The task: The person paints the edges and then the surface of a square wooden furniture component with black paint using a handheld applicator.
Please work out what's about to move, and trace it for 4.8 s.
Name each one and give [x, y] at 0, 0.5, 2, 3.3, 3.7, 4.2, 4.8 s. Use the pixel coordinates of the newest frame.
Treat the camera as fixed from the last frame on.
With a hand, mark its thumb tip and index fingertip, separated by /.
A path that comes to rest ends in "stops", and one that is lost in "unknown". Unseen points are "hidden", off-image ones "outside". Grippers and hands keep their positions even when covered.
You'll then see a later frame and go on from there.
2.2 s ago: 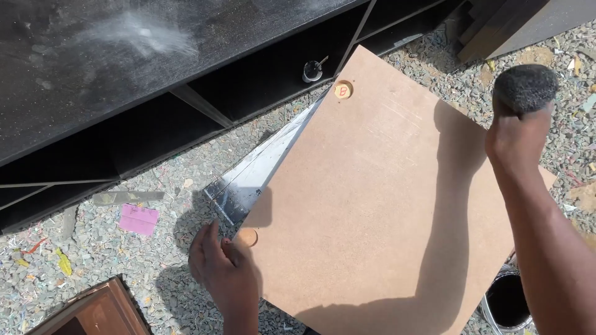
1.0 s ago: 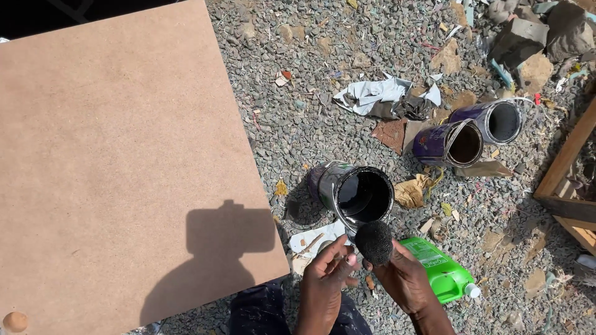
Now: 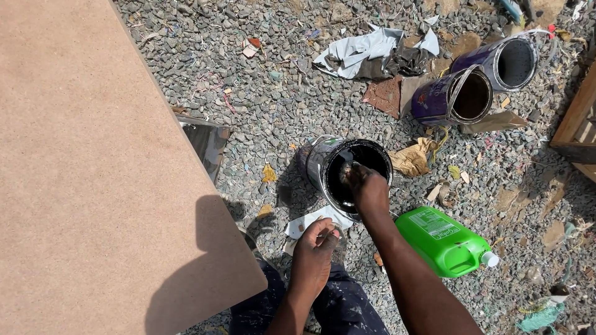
square wooden board: [84, 167] [84, 167] [84, 167] [41, 177] [36, 175] [42, 174] [66, 196]
round black paint applicator: [347, 174] [349, 166] [342, 190] [247, 233] [203, 163] [267, 205] [268, 247]
left hand: [337, 233]/[333, 219] [332, 230]/[322, 211] [320, 205]/[317, 194] [44, 113]/outside [39, 106]/outside [36, 106]/outside [110, 154]/[18, 136]
right hand: [349, 180]/[353, 174] [361, 172]/[356, 174] [346, 181]/[344, 183] [248, 235]/[251, 231] [224, 182]/[219, 180] [279, 212]/[273, 211] [275, 252]/[260, 240]

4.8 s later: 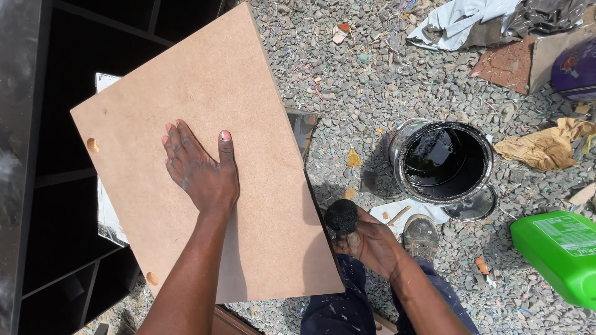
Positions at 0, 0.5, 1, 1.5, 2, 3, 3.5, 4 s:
square wooden board: [207, 166] [210, 152] [212, 164] [211, 163] [208, 164] [208, 165] [209, 165] [215, 174]
round black paint applicator: [342, 220] [351, 262] [332, 206] [321, 173] [325, 200] [290, 97] [275, 36] [269, 9]
left hand: [222, 133]/[177, 121] [200, 91]/[172, 96] [210, 84]/[163, 83] [210, 86]/[166, 84] [209, 89]/[163, 91] [224, 92]/[179, 79] [240, 83]/[182, 81] [243, 88]/[185, 85]
right hand: [347, 225]/[335, 212] [362, 260]/[358, 257] [337, 201]/[336, 196] [324, 166]/[333, 170] [330, 203]/[341, 202] [292, 96]/[300, 89] [285, 41]/[290, 35] [275, 17]/[276, 16]

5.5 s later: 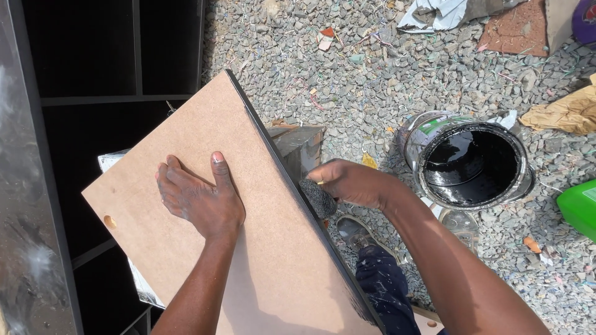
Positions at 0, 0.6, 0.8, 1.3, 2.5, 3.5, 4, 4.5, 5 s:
square wooden board: [223, 233] [217, 216] [217, 212] [217, 200] [240, 223] [238, 224] [226, 216] [228, 206] [229, 206]
round black paint applicator: [319, 196] [398, 327] [366, 282] [392, 333] hidden [263, 65] [335, 180] [401, 292] [448, 328]
left hand: [216, 154]/[174, 160] [212, 162]/[167, 164] [208, 159]/[166, 161] [208, 158]/[167, 163] [216, 159]/[172, 159] [238, 160]/[180, 151] [245, 163]/[204, 140] [233, 158]/[196, 143] [292, 289]/[271, 264]
right hand: [328, 192]/[309, 179] [405, 324]/[386, 315] [355, 262]/[343, 262] [389, 328]/[395, 330] unknown

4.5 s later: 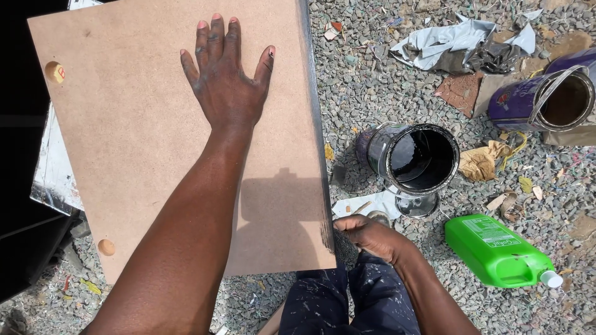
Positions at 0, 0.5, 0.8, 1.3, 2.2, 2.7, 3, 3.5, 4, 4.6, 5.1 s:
square wooden board: [191, 130] [200, 125] [206, 114] [214, 128] [259, 158] [198, 131] [208, 138] stops
round black paint applicator: [345, 247] [381, 273] [353, 276] [342, 253] [365, 215] [390, 131] [411, 185] [415, 150] [415, 158] [412, 163] [406, 159]
left hand: [271, 47]/[233, 18] [277, 195]/[261, 170] [257, 261]/[272, 286] [262, 256]/[278, 250] [304, 266]/[316, 253] [290, 223]/[303, 216] [358, 204]/[366, 191] [395, 181]/[386, 173] [387, 184]/[383, 176] [372, 178]/[385, 176] [370, 177]/[385, 176]
right hand: [350, 240]/[334, 227] [393, 275]/[376, 249] [367, 276]/[350, 247] [347, 262]/[351, 253] [379, 217]/[380, 206] [393, 144]/[386, 123] [419, 180]/[419, 180] [419, 153]/[419, 156] [427, 148]/[420, 153] [422, 157]/[419, 160] [415, 156]/[410, 158]

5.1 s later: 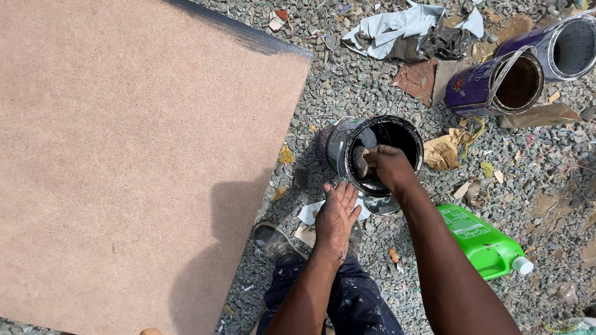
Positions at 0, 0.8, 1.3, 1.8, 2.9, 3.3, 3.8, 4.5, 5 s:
square wooden board: [116, 158] [78, 145] [74, 139] [67, 156] [74, 149] [88, 144] [104, 143] [94, 138] [75, 135]
round black paint applicator: [362, 161] [347, 190] [273, 184] [259, 196] [251, 243] outside [242, 167] [237, 179] outside
left hand: [322, 187]/[342, 182] [255, 180]/[265, 110] [178, 69]/[99, 31] [192, 69]/[110, 37] [190, 69]/[106, 30] [186, 72]/[100, 33] [187, 76]/[102, 32] [186, 74]/[98, 30] [187, 68]/[100, 28]
right hand: [372, 157]/[367, 160] [359, 199]/[336, 176] [284, 190]/[284, 175] [270, 177]/[268, 180] [261, 229]/[261, 234] outside [254, 174]/[254, 176] [249, 192]/[250, 191] [314, 26]/outside

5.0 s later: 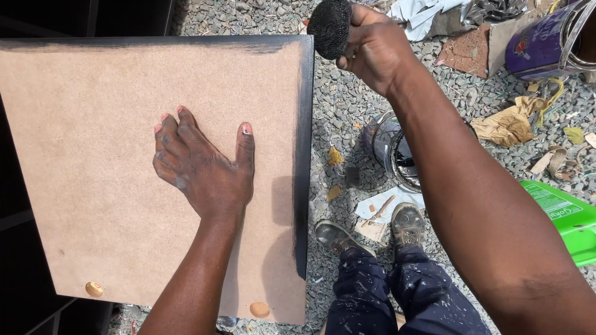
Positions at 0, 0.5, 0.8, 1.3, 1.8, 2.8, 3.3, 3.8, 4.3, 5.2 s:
square wooden board: [168, 177] [173, 170] [168, 163] [170, 181] [171, 180] [169, 184] [182, 160] [189, 147] [193, 140] [195, 151]
round black paint applicator: [331, 28] [320, 204] [326, 25] [326, 243] [316, 95] [353, 236] [368, 241] [352, 261] [352, 291] [337, 215]
left hand: [244, 128]/[179, 112] [244, 121]/[183, 108] [241, 99]/[178, 87] [239, 124]/[175, 110] [238, 124]/[178, 111] [245, 155]/[200, 140] [244, 157]/[179, 149] [248, 162]/[187, 148] stops
right hand: [343, 53]/[328, 19] [324, 196]/[314, 194] [339, 24]/[344, 18] [326, 231]/[333, 225] [317, 107]/[297, 86] [359, 250]/[360, 249] [377, 243]/[374, 239] [354, 249]/[355, 250] [355, 282]/[351, 267] [340, 218]/[339, 215]

